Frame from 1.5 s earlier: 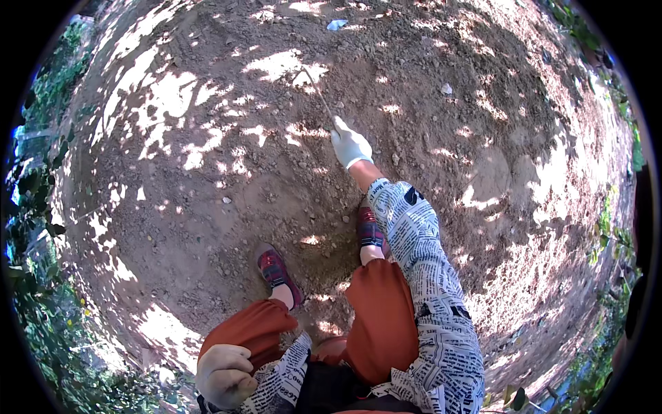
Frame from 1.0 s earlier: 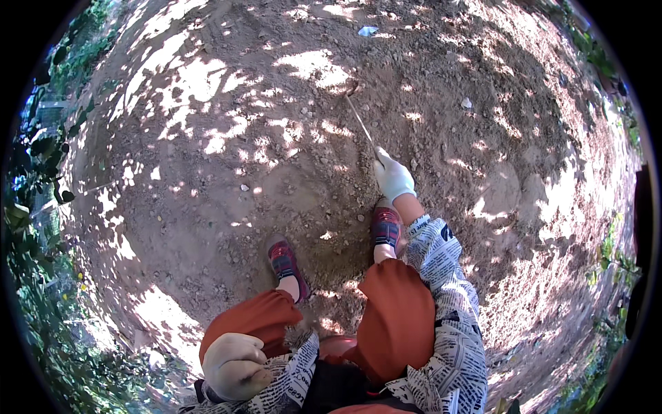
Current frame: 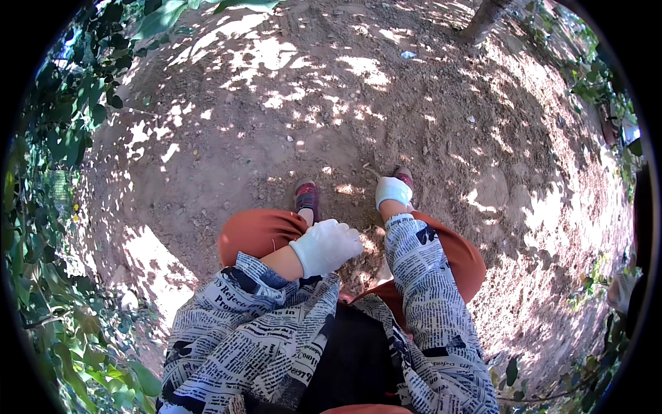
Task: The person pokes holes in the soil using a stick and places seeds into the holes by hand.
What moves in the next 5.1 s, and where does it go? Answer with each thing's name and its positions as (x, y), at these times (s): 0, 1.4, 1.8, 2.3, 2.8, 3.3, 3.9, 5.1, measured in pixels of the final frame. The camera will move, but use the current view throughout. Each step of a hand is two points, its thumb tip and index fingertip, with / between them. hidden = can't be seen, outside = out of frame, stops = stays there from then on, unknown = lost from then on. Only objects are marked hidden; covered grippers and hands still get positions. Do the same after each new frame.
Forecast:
thin metal hand hoe: (373, 172) (355, 162) (352, 193) (335, 127) (338, 213) (316, 98) (329, 183) (323, 207)
left hand: (348, 254)/(348, 252) (262, 240)/(273, 226) (242, 235)/(252, 221) (233, 242)/(246, 225) (236, 247)/(253, 229) (233, 231)/(243, 218) (227, 233)/(235, 215) (218, 228)/(238, 221)
right hand: (381, 188)/(381, 189) (355, 198)/(362, 189) (349, 229)/(358, 221) (334, 155)/(343, 148) (338, 249)/(347, 237) (317, 124)/(325, 115) (334, 220)/(341, 208) (333, 241)/(337, 227)

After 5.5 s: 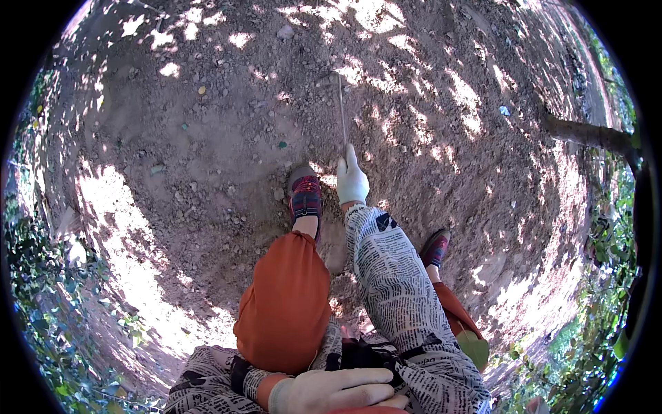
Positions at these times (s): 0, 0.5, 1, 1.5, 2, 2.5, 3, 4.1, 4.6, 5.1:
thin metal hand hoe: (342, 116) (343, 202) (320, 139) (301, 152) (303, 177) (281, 142) (294, 203) (388, 135) (408, 163) (428, 196)
left hand: (354, 403)/(389, 388) (356, 410)/(393, 389) (359, 406)/(392, 386) (361, 413)/(397, 403) outside/(395, 403) (357, 412)/(394, 397) (348, 409)/(384, 391) outside/(385, 400) outside/(395, 406) (429, 382)/(441, 377)
right hand: (340, 161)/(351, 145) (348, 249)/(357, 231) (331, 186)/(338, 169) (319, 203)/(324, 183) (327, 224)/(330, 204) (300, 189)/(304, 170) (326, 245)/(325, 226) (381, 176)/(391, 166) (406, 202)/(414, 192) (428, 232)/(431, 222)

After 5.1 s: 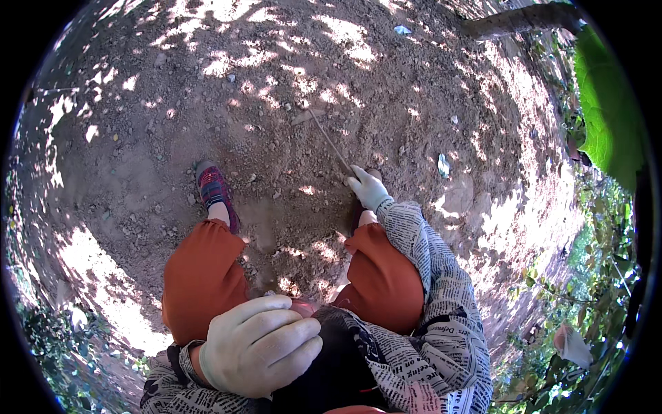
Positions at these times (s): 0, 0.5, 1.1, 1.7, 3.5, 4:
thin metal hand hoe: (331, 143) (319, 163) (319, 163) (319, 163) (321, 141) (353, 78)
left hand: (307, 349)/(316, 341) (330, 298)/(337, 286) (259, 229)/(269, 172) (274, 208)/(286, 188) (284, 219)/(257, 146) (331, 261)/(354, 238)
right hand: (349, 180)/(353, 169) (376, 190)/(374, 183) (406, 221)/(410, 211) (419, 167)/(425, 162) (326, 193)/(329, 186) (357, 127)/(361, 108)

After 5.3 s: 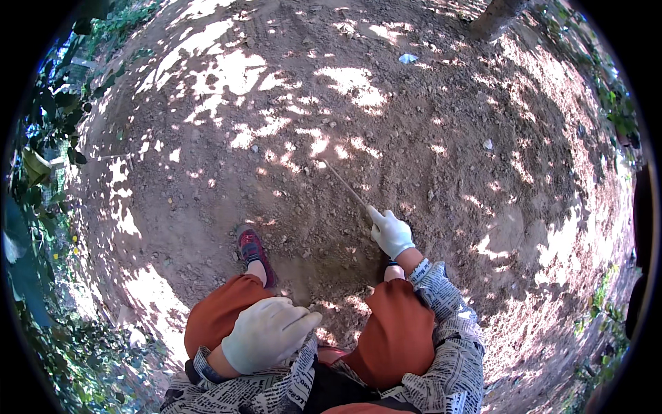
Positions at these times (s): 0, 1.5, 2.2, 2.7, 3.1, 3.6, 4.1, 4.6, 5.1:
thin metal hand hoe: (348, 187) (420, 177) (467, 185) (414, 211) (424, 172) (357, 185) (263, 241) (265, 171) (243, 166)
left hand: (302, 334)/(317, 316) (298, 336)/(314, 321) (304, 334)/(319, 321) (320, 354)/(322, 337) (308, 372)/(318, 363) (286, 404)/(295, 403) outside (230, 403)/(238, 396) (217, 392)/(226, 382)
right hand: (376, 226)/(371, 205) (420, 222)/(424, 203) (446, 224)/(455, 209) (435, 234)/(433, 216) (451, 195)/(452, 178) (395, 201)/(398, 191) (321, 266)/(325, 246) (321, 199)/(325, 181) (302, 196)/(303, 177)

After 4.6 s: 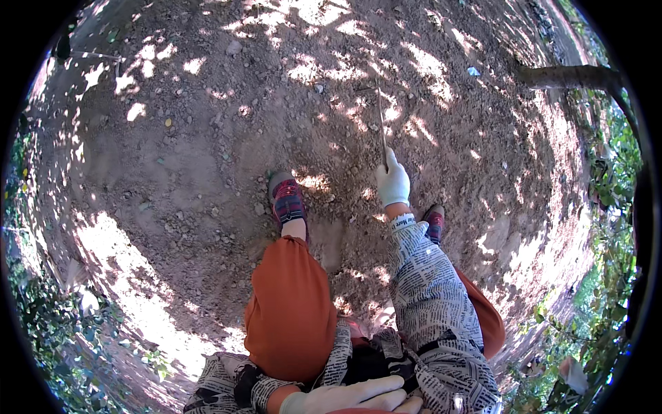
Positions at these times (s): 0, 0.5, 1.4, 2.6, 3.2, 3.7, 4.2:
thin metal hand hoe: (382, 124) (355, 109) (360, 147) (347, 177) (313, 123) (288, 99) (315, 92)
left hand: (373, 408)/(400, 392) (365, 402)/(395, 383) (352, 405)/(386, 383) (350, 401)/(385, 384) (350, 397)/(381, 376) (351, 395)/(377, 372) (347, 400)/(371, 378)
right hand: (381, 166)/(387, 149) (359, 157)/(366, 138) (363, 196)/(369, 176) (352, 239)/(358, 216) (323, 180)/(328, 156) (302, 152)/(304, 129) (320, 145)/(325, 123)

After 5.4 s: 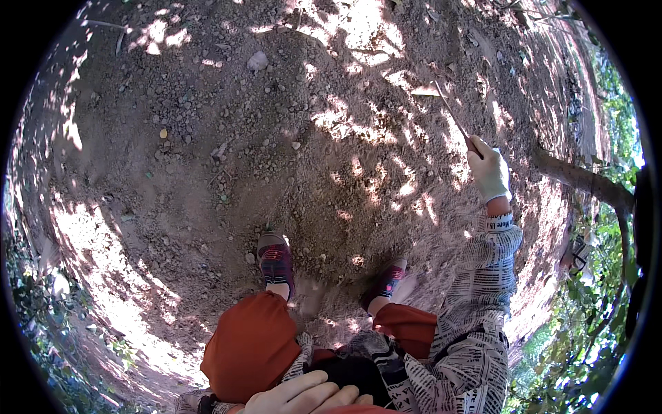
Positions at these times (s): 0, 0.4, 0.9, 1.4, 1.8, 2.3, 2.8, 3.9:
thin metal hand hoe: (453, 115) (409, 127) (402, 128) (415, 137) (422, 156) (375, 134) (375, 132) (384, 138)
left hand: (311, 413)/(334, 385) (316, 370)/(353, 330) outside/(395, 386) outside (220, 201)/(214, 190) (231, 132)/(226, 130) (260, 67)/(260, 64) (190, 304)/(185, 296)
right hand: (470, 153)/(469, 137) (440, 156)/(432, 147) (415, 160)/(422, 155) (441, 171)/(441, 160) (446, 191)/(447, 177) (404, 172)/(406, 162) (405, 167)/(405, 156) (408, 167)/(412, 165)

